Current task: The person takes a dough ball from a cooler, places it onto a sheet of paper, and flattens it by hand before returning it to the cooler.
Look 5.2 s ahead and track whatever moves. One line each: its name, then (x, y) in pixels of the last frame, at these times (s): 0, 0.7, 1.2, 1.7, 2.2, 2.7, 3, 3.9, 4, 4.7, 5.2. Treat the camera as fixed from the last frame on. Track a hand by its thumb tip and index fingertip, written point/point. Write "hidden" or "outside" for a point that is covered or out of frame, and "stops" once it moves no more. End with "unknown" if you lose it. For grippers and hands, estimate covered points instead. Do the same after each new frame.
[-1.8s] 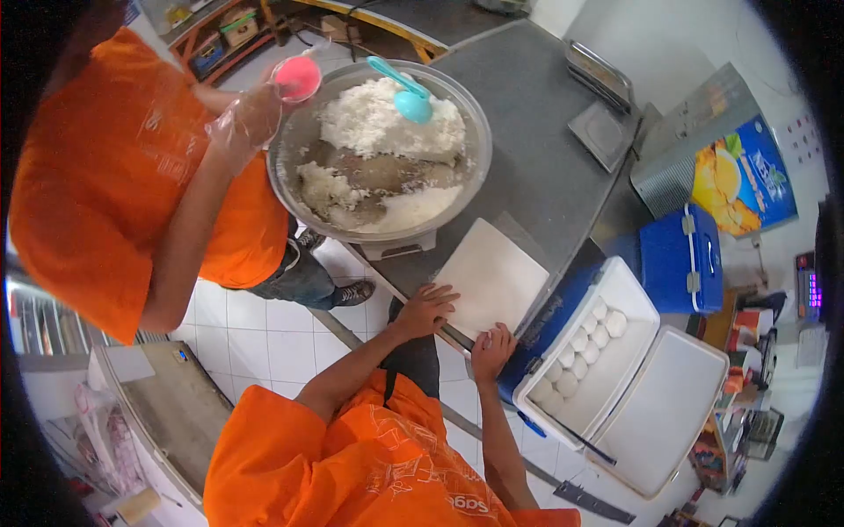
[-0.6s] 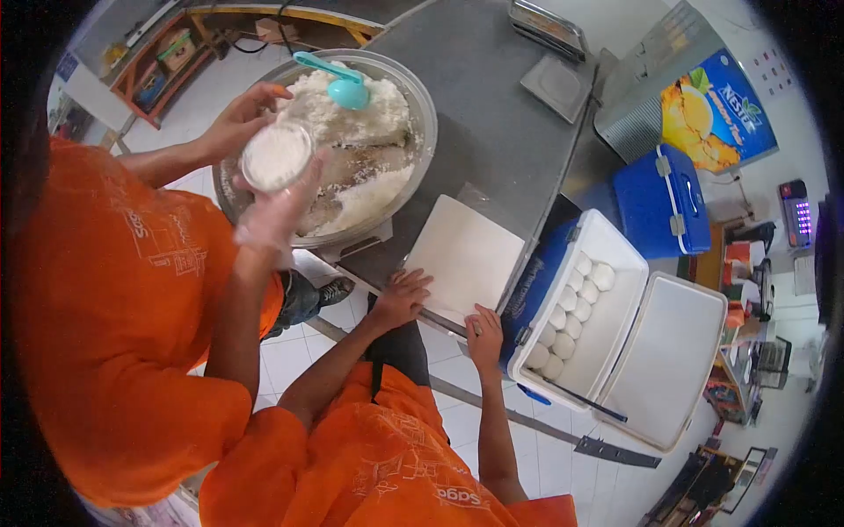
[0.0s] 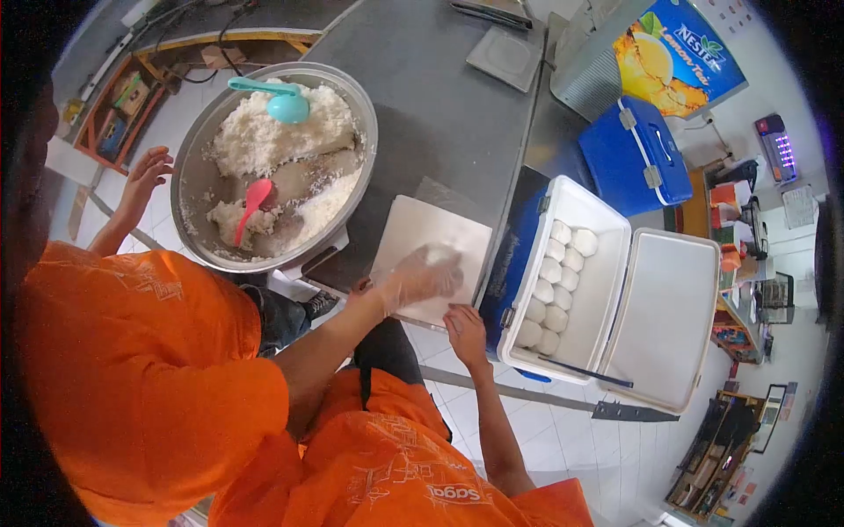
white paper wrapper with rice ball: (434, 250) (430, 263) (436, 250) (434, 252) (432, 256) (433, 262) (437, 254) (426, 275) (427, 281) (458, 284) (575, 285)
left hand: (446, 284)/(451, 272) (427, 299)/(432, 270) (432, 295)/(439, 264) (432, 289)/(437, 261) (430, 287)/(436, 260) (422, 279)/(430, 258) (421, 244)/(421, 233) (414, 271)/(419, 262) (417, 280)/(422, 269) (438, 275)/(445, 271) (420, 310)/(425, 284)
right hand: (448, 318)/(450, 315) (476, 275)/(483, 269) (447, 240)/(448, 230) (442, 230)/(441, 219) (445, 249)/(444, 251) (437, 282)/(442, 265) (461, 255)/(466, 248) (448, 278)/(445, 272) (446, 284)/(443, 277) (448, 294)/(466, 277) (582, 291)/(573, 283)

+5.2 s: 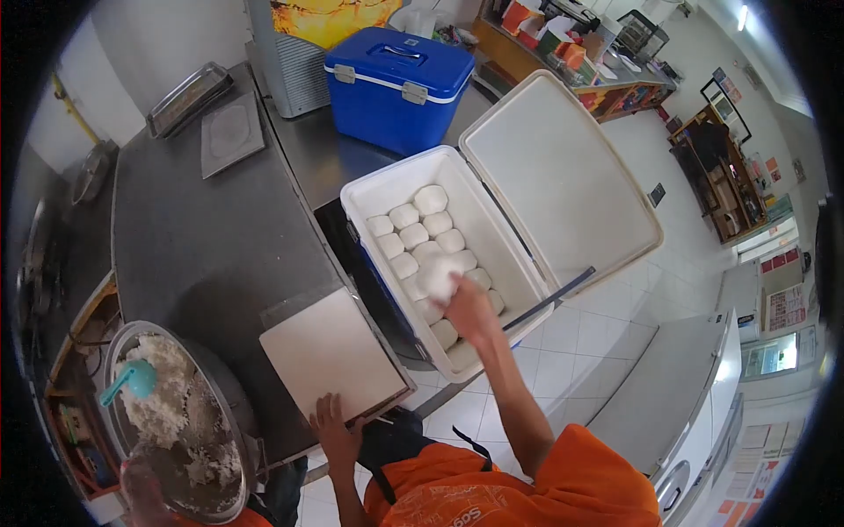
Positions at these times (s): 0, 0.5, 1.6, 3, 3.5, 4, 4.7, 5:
white paper wrapper with rice ball: (439, 275) (441, 221) stops
white paper wrapper with rice ball: (332, 358) (332, 358) (332, 358) (332, 358) (332, 358) (332, 358) (327, 375) (328, 372)
left hand: (356, 416)/(338, 398) (353, 418)/(351, 414) (351, 423)/(349, 416) (349, 418)/(344, 413) (349, 414)/(338, 407) (341, 388)/(340, 375) (337, 422)/(332, 418) (300, 399)/(287, 391)
right hand: (450, 274)/(439, 272) (452, 209)/(449, 220) (382, 408)/(380, 396) (378, 402)/(377, 393) (376, 401)/(372, 391) (383, 385)/(380, 383) (386, 386)/(382, 382) (360, 354)/(374, 355)

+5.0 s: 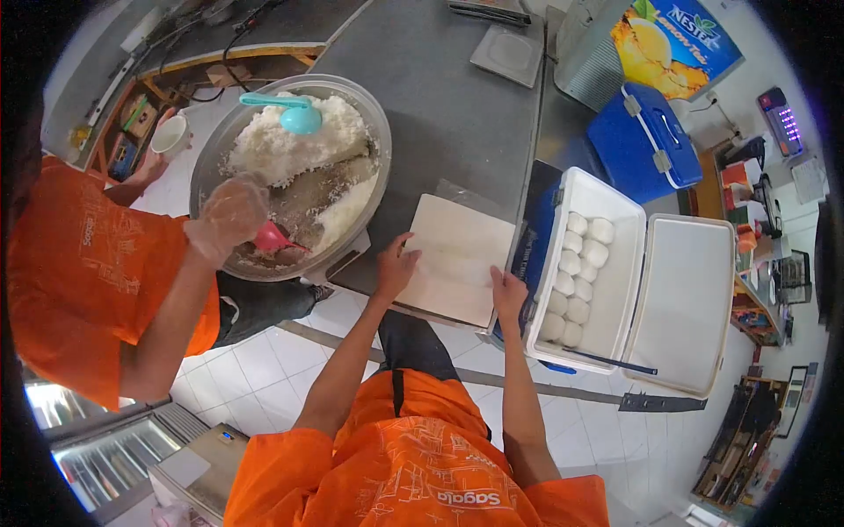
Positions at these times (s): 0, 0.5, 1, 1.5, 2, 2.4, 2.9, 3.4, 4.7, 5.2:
white paper wrapper with rice ball: (455, 261) (447, 259) (451, 252) (457, 261) (455, 259) (458, 268) (457, 265) (454, 293) (462, 308) (571, 306)
left hand: (417, 257)/(415, 242) (438, 297)/(451, 271) (447, 293)/(456, 266) (444, 281)/(450, 259) (439, 253)/(436, 251) (422, 268)/(429, 251) (431, 258)/(442, 247) (440, 298)/(450, 284) (471, 316)/(470, 304) (438, 321)/(441, 293)
right hand: (493, 272)/(497, 283) (501, 263)/(511, 251) (464, 248)/(461, 241) (462, 291)/(467, 267) (466, 265)/(469, 263) (474, 282)/(472, 275) (467, 269)/(472, 259) (477, 281)/(479, 276) (450, 323)/(471, 294) (569, 307)/(570, 302)

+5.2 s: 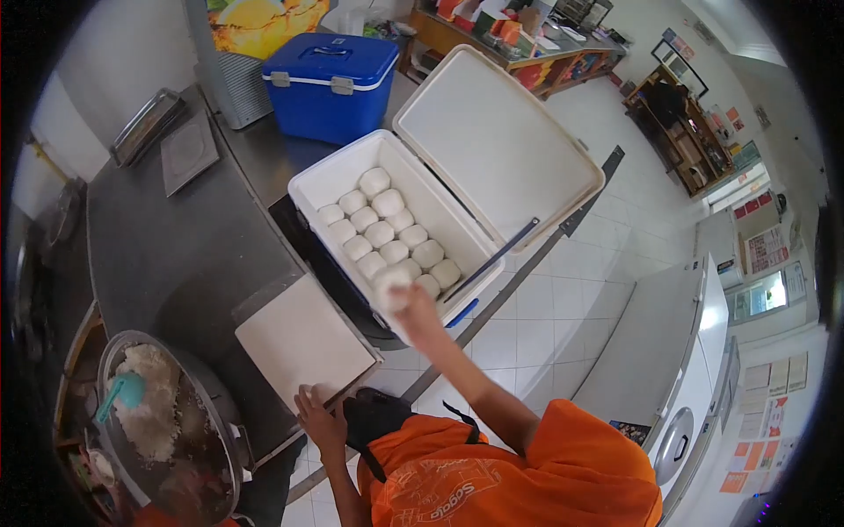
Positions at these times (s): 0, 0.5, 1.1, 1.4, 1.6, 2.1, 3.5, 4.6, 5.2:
white paper wrapper with rice ball: (393, 286) (403, 215) stops
left hand: (338, 403)/(315, 386) (333, 409)/(312, 387) (322, 407)/(315, 397) (316, 403)/(311, 398) (317, 403)/(310, 397) (310, 391)/(298, 384) (311, 388)/(303, 384) (308, 392)/(301, 386) (305, 384)/(302, 383)
right hand: (391, 291)/(394, 280) (407, 208)/(405, 215) (395, 234)/(398, 233) (340, 381)/(331, 370) (339, 373)/(329, 365) (329, 368)/(327, 363) (327, 363)/(327, 360) (325, 360)/(325, 357) (331, 358)/(331, 352)

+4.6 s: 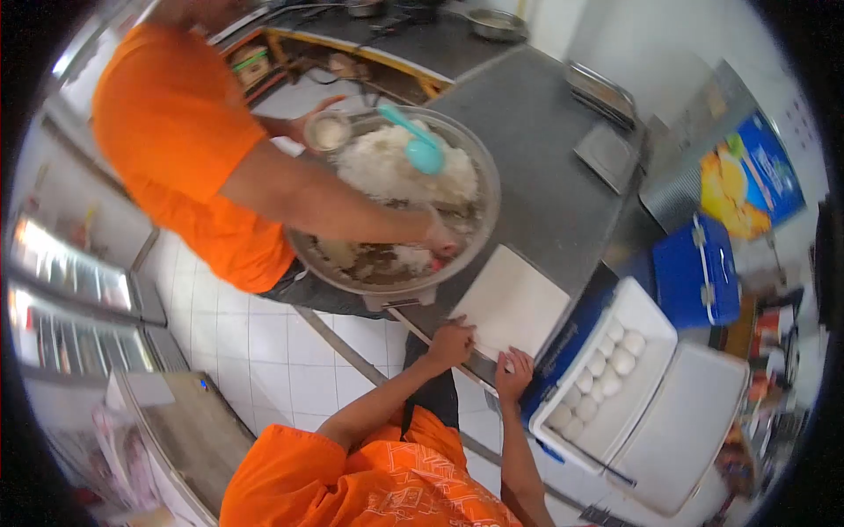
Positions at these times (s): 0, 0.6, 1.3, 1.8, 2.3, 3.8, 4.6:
right hand: (505, 353)/(509, 353) (510, 359)/(515, 359) (510, 356)/(516, 356) (511, 356)/(517, 354) (507, 357)/(516, 352) (503, 354)/(519, 348) (506, 356)/(537, 342)

